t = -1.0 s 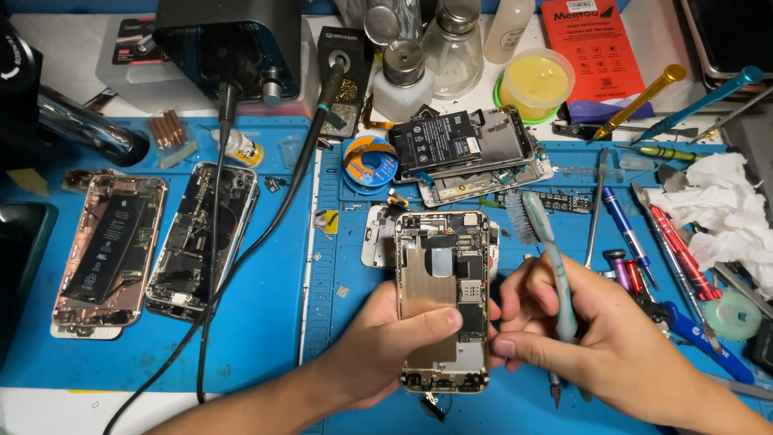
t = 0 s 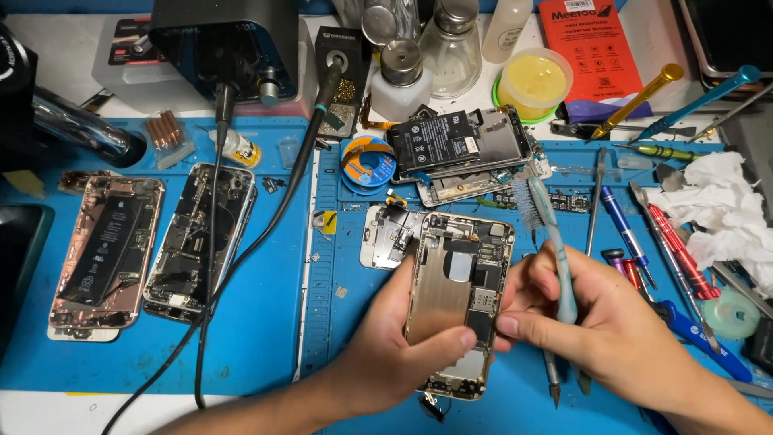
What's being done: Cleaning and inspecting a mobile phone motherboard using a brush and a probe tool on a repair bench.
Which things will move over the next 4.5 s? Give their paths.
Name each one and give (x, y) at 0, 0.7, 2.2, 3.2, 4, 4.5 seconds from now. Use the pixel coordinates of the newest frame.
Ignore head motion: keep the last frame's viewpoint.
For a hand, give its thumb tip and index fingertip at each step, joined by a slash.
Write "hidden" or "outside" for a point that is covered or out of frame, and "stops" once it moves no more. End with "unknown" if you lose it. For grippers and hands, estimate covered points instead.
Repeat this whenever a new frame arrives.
opened gold phone housing with motherboard: (458, 304) (457, 306) (458, 315) (461, 311) (456, 301) (440, 293)
pale blue-grey toothbrush: (562, 268) (560, 268) (673, 290) outside (744, 370) (561, 185)
left hand: (472, 329)/(475, 267) (467, 328)/(469, 263) (466, 314)/(483, 273) (467, 310)/(483, 263) (459, 309)/(450, 242) (471, 322)/(453, 255)
right hand: (506, 318)/(556, 302) (510, 312)/(555, 303) (574, 339)/(656, 335) outside outside (554, 200)/(547, 152)

